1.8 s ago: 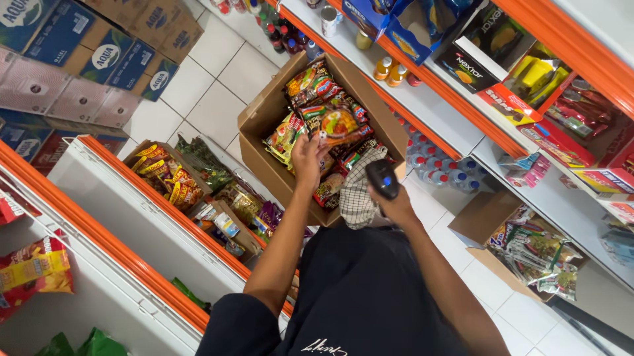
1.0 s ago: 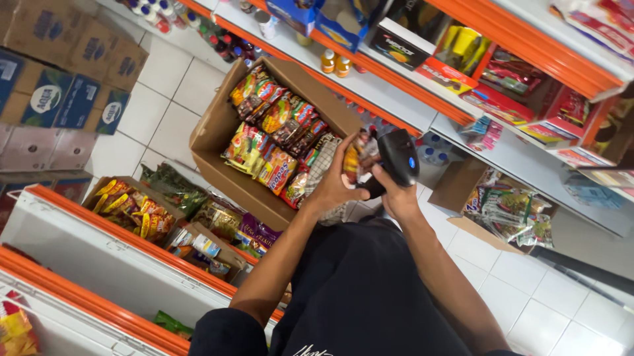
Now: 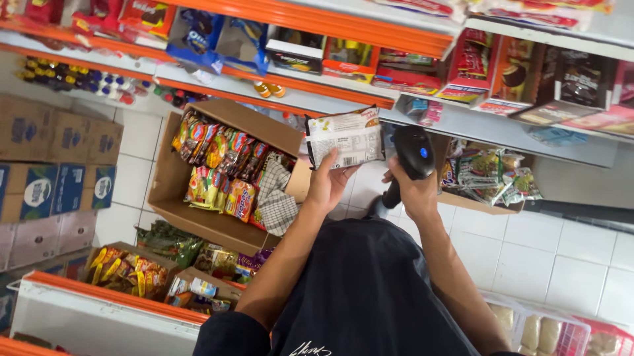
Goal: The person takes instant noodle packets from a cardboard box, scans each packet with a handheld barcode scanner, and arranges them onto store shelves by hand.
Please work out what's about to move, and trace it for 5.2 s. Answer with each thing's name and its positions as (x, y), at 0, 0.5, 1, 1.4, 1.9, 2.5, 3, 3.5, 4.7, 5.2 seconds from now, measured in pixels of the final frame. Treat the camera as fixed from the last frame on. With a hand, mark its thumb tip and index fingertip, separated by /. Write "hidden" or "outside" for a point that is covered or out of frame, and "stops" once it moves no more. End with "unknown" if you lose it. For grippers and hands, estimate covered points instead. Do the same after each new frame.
black handheld barcode scanner: (413, 153) (435, 186) (579, 189) outside outside outside outside outside (329, 195) (316, 198)
dark brown instant noodle packet: (344, 138) (406, 129) (519, 152) (589, 168) (618, 101) outside outside outside hidden hidden
left hand: (333, 152)/(344, 140) (396, 142)/(407, 132) (517, 192)/(562, 151) (585, 201)/outside (623, 130)/outside outside outside outside (319, 215)/(301, 203) (265, 175)/(269, 181)
right hand: (391, 163)/(393, 159) (417, 198)/(419, 200) (531, 189)/(570, 166) (629, 193)/outside outside outside outside outside (328, 211)/(326, 197) (315, 213)/(314, 192)

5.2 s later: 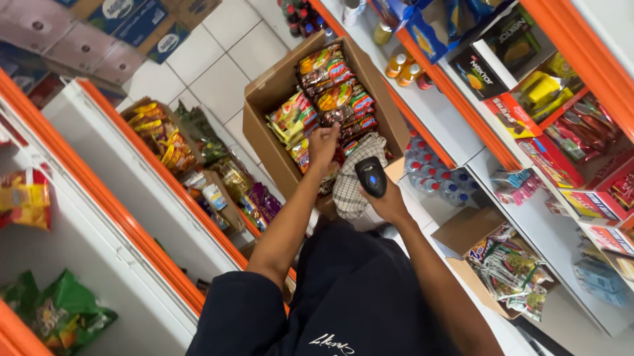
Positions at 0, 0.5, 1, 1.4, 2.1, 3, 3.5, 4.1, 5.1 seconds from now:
black handheld barcode scanner: (371, 177) (387, 165) (429, 156) (459, 162) (555, 239) (608, 354) outside outside outside
dark brown instant noodle packet: (340, 102) (352, 104) (394, 146) (419, 137) (509, 202) (633, 302) outside outside outside
left hand: (338, 124)/(335, 132) (345, 120)/(341, 127) (362, 164)/(372, 143) (377, 147)/(389, 144) (473, 204)/(475, 165) (596, 287)/(591, 258) (622, 336)/(628, 288) outside outside
right hand: (360, 189)/(371, 171) (371, 170)/(369, 169) (430, 150)/(418, 143) (437, 159)/(446, 146) (515, 227)/(535, 225) outside/(585, 350) outside/(628, 353) outside outside

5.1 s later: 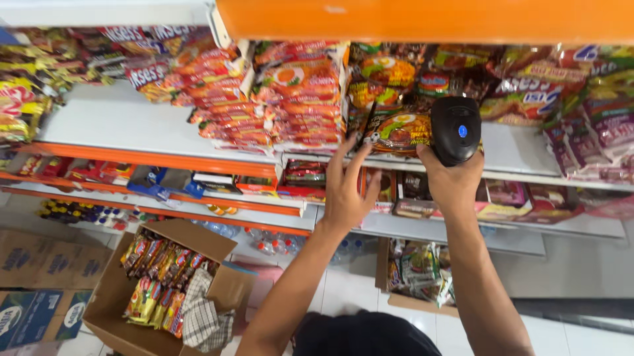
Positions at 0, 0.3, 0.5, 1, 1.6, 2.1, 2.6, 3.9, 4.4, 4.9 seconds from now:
black handheld barcode scanner: (456, 130) (422, 111) (413, 129) (390, 150) (339, 214) (206, 279) (217, 271) (233, 212) (219, 259) (244, 250)
dark brown instant noodle packet: (401, 132) (384, 121) (384, 118) (390, 109) stops
dark brown instant noodle packet: (214, 241) (214, 241) (214, 241) (214, 241) (214, 241) (214, 241) (229, 238) (270, 219) (271, 211) (283, 217)
left hand: (376, 175)/(366, 146) (374, 177)/(367, 152) (377, 174)/(364, 143) (379, 178)/(370, 151) (317, 223)/(316, 210) (201, 298)/(186, 290) (177, 268)/(160, 253) (183, 252)/(185, 236) (199, 237)/(201, 226) (211, 242)/(207, 227)
right hand: (421, 147)/(437, 140) (410, 129)/(432, 101) (412, 141)/(427, 115) (402, 166)/(403, 121) (343, 225)/(342, 193) (213, 285)/(200, 271) (214, 286)/(218, 273) (220, 228)/(225, 218) (211, 272)/(222, 256) (227, 263)/(240, 244)

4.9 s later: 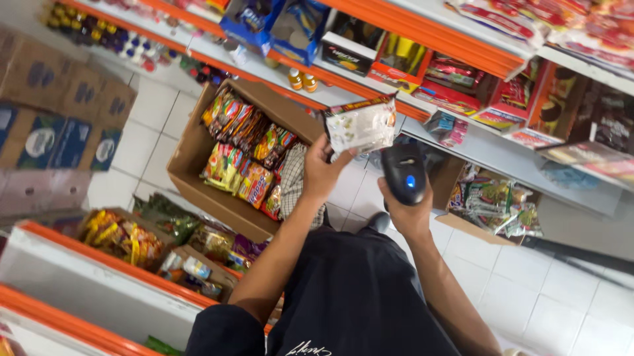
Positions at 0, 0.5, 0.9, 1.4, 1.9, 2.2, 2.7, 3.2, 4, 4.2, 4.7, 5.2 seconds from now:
black handheld barcode scanner: (403, 173) (563, 193) outside outside outside outside outside (406, 165) (322, 170) (296, 189) (279, 184) (325, 160)
dark brown instant noodle packet: (361, 126) (518, 168) outside outside outside outside outside hidden hidden hidden hidden hidden
white checkered cloth: (294, 183) (294, 183) (294, 183) (294, 183) (294, 183) (294, 183) (294, 183) (294, 183) (287, 215) (281, 223) (259, 208) (257, 213)
left hand: (354, 150)/(348, 129) (489, 223)/(518, 183) (616, 190)/outside outside outside outside outside (386, 172)/(385, 161) (285, 215)/(279, 194) (274, 213)/(271, 205) (254, 212)/(242, 203) (291, 169)/(282, 161)
right hand: (378, 183)/(395, 164) (514, 195)/(557, 173) outside outside outside outside outside (410, 176)/(411, 155) (316, 181)/(318, 169) (296, 206)/(297, 195) (273, 196)/(272, 194) (314, 172)/(313, 164)

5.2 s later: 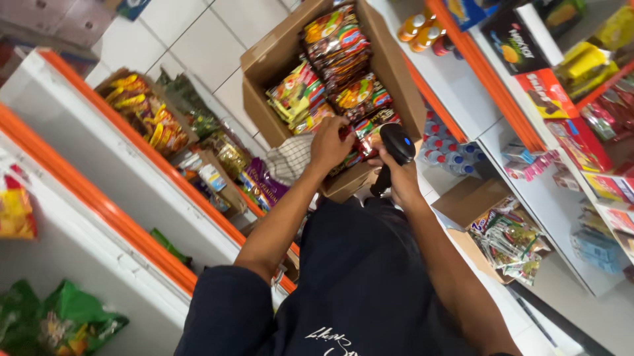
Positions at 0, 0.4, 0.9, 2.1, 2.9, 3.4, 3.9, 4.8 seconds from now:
black handheld barcode scanner: (396, 144) (410, 152) (441, 153) (496, 231) (565, 286) outside outside outside
dark brown instant noodle packet: (361, 96) (370, 101) (390, 139) (502, 166) (610, 256) outside outside outside
left hand: (354, 134)/(349, 120) (362, 118)/(355, 114) (353, 110)/(365, 114) (478, 165)/(478, 141) (574, 253)/(575, 229) outside outside outside
right hand: (380, 151)/(379, 141) (396, 157)/(396, 151) (412, 160)/(427, 147) (478, 236)/(489, 227) (542, 275)/(537, 273) outside outside outside

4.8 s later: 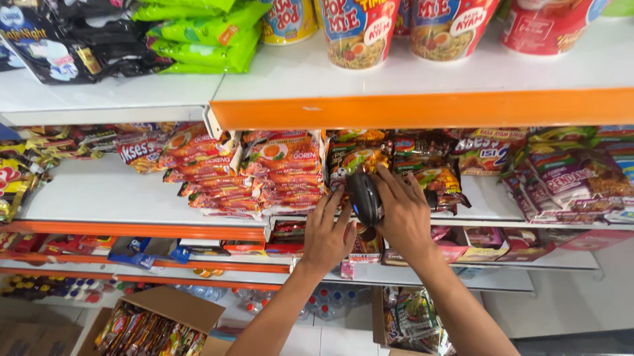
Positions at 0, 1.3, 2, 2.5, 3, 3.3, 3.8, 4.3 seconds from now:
black handheld barcode scanner: (364, 197) outside (211, 342) (212, 329) (210, 295) (218, 290) (191, 340) (210, 328)
dark brown instant noodle packet: (105, 325) (105, 325) (124, 323) (152, 341) (166, 326) (170, 318) (169, 314) (196, 309)
left hand: (352, 223)/(348, 200) outside (136, 339)/(112, 327) (118, 355)/(136, 350) (161, 337)/(165, 324) (163, 327)/(167, 317) (163, 327)/(165, 317) (188, 324)/(192, 311)
right hand: (374, 211)/(375, 173) outside outside/(215, 349) (204, 348)/(209, 342) (196, 318)/(201, 305) (204, 306)/(210, 297) outside/(192, 353) (197, 337)/(204, 309)

